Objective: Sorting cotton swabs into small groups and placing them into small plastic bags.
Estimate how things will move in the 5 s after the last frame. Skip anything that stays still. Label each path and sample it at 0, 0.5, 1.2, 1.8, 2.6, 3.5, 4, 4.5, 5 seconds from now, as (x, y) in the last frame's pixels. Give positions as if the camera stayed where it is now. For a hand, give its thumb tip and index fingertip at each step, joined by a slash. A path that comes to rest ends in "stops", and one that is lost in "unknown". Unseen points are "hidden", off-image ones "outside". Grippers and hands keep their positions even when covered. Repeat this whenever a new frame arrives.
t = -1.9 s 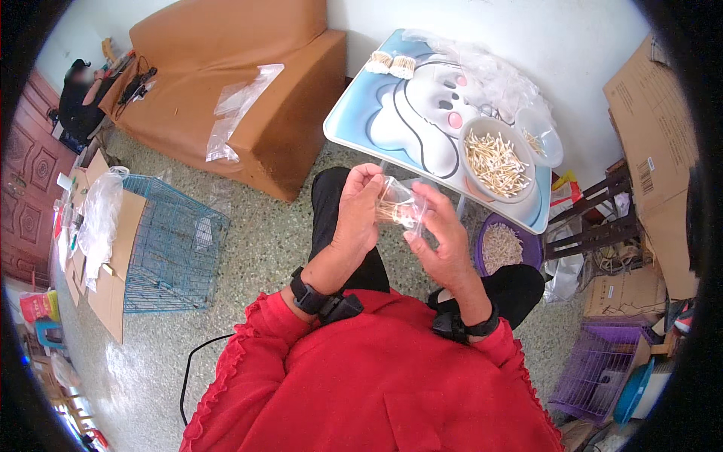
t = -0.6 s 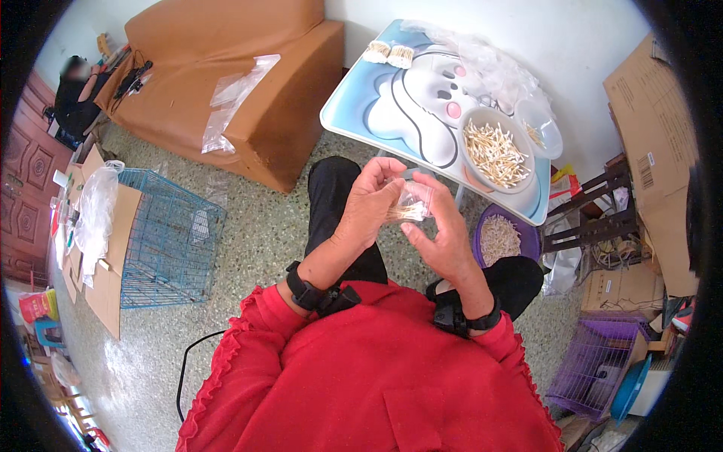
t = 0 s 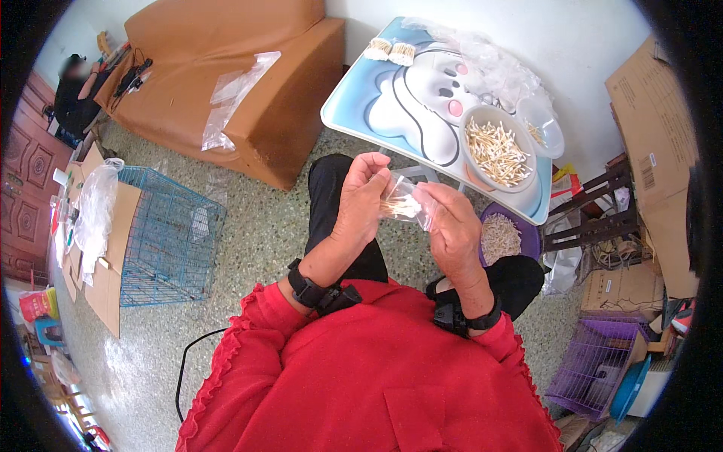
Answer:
small clear plastic bag with a few cotton swabs: (407, 203) (411, 212) (416, 202) (426, 200) (414, 193) (414, 122) stops
left hand: (386, 171)/(386, 161) (397, 189)/(402, 179) (395, 172)/(393, 165) (421, 192)/(429, 201) (395, 173)/(410, 184) (350, 166)/(356, 171) (350, 170)/(355, 175) (354, 168)/(358, 173) (486, 302)/(503, 307)
right hand: (427, 213)/(422, 195) (414, 232)/(418, 196) (422, 221)/(425, 196) (446, 206)/(441, 191) (443, 200)/(438, 194) (427, 139)/(435, 127) (423, 198)/(422, 178) (509, 256)/(511, 246) (520, 259)/(525, 254)

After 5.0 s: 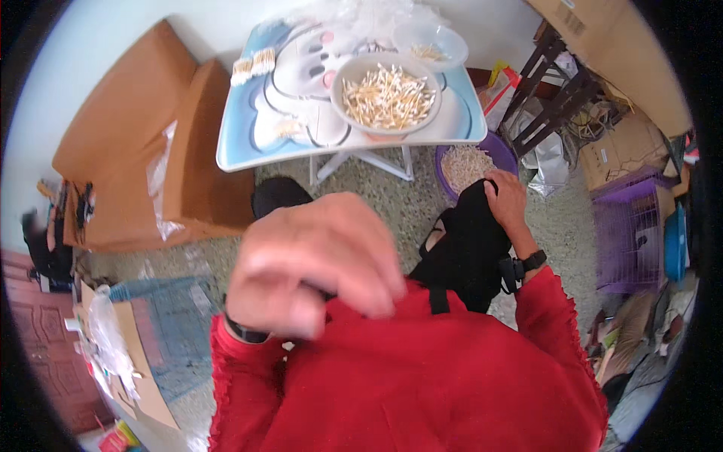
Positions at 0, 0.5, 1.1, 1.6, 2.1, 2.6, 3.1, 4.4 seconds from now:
left hand: (309, 326)/(371, 311) (299, 368)/(346, 317) (193, 403)/(216, 399) (154, 321)/(204, 321) (137, 387)/(157, 397) (142, 398)/(158, 410) (111, 364)/(123, 384) unknown
right hand: (487, 185)/(489, 177) (487, 189)/(490, 180) (459, 192)/(462, 179) (449, 185)/(452, 175) (450, 181)/(453, 171) (453, 184)/(456, 175) (453, 173)/(457, 164) (456, 176)/(459, 170)

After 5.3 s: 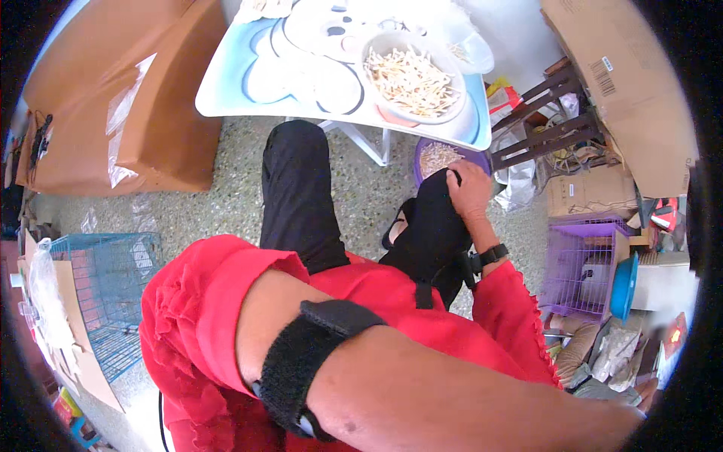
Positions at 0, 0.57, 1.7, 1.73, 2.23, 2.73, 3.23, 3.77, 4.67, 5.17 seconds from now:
right hand: (449, 173)/(453, 167) (446, 174)/(449, 167) (442, 176)/(446, 171) (439, 173)/(442, 168) (439, 175)/(443, 167) (439, 175)/(449, 166) (441, 177)/(457, 165) (449, 175)/(464, 163) (443, 171)/(459, 161) (453, 178)/(468, 168)

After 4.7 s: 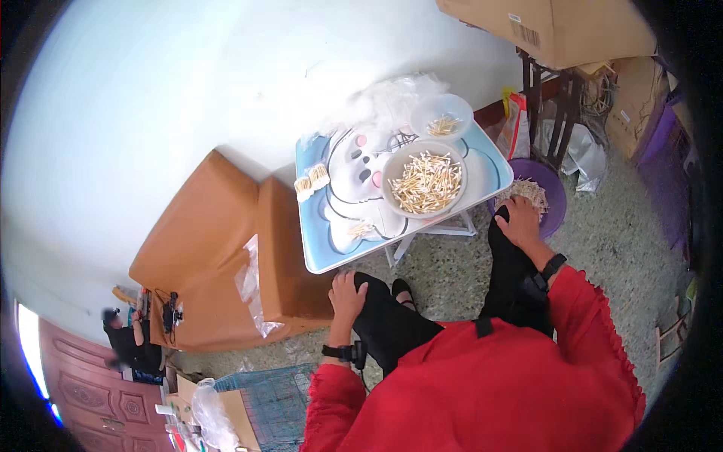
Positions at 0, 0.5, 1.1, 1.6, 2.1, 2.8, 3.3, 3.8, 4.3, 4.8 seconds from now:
left hand: (366, 286)/(356, 274) (355, 283)/(349, 277) (349, 276)/(343, 276) (352, 280)/(344, 280) (354, 280)/(344, 279) (354, 280)/(346, 278) (348, 288)/(342, 282) (294, 237)/(290, 232) (313, 237)/(313, 230) (318, 237)/(318, 231)
right hand: (500, 220)/(508, 203) (511, 219)/(518, 202) (505, 224)/(513, 203) (488, 233)/(494, 212) (484, 231)/(488, 213) (492, 227)/(494, 209) (498, 218)/(497, 206) (482, 145)/(486, 130) (475, 150)/(483, 137) (475, 150)/(483, 137)

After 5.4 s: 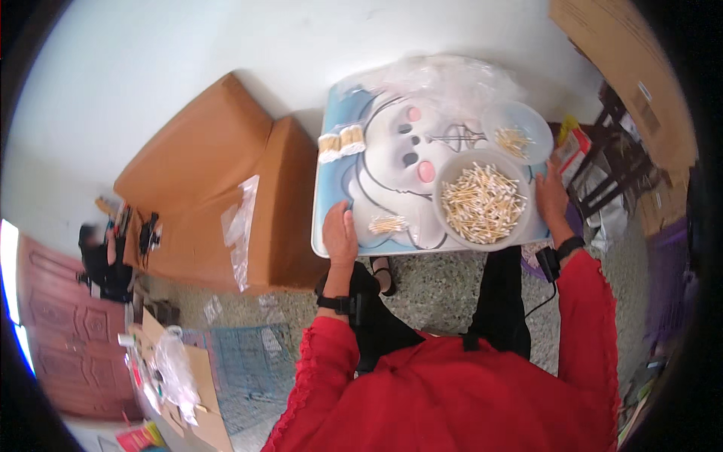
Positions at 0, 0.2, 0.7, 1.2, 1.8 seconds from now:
left hand: (347, 213)/(343, 205) (355, 213)/(348, 202) (358, 215)/(352, 205) stops

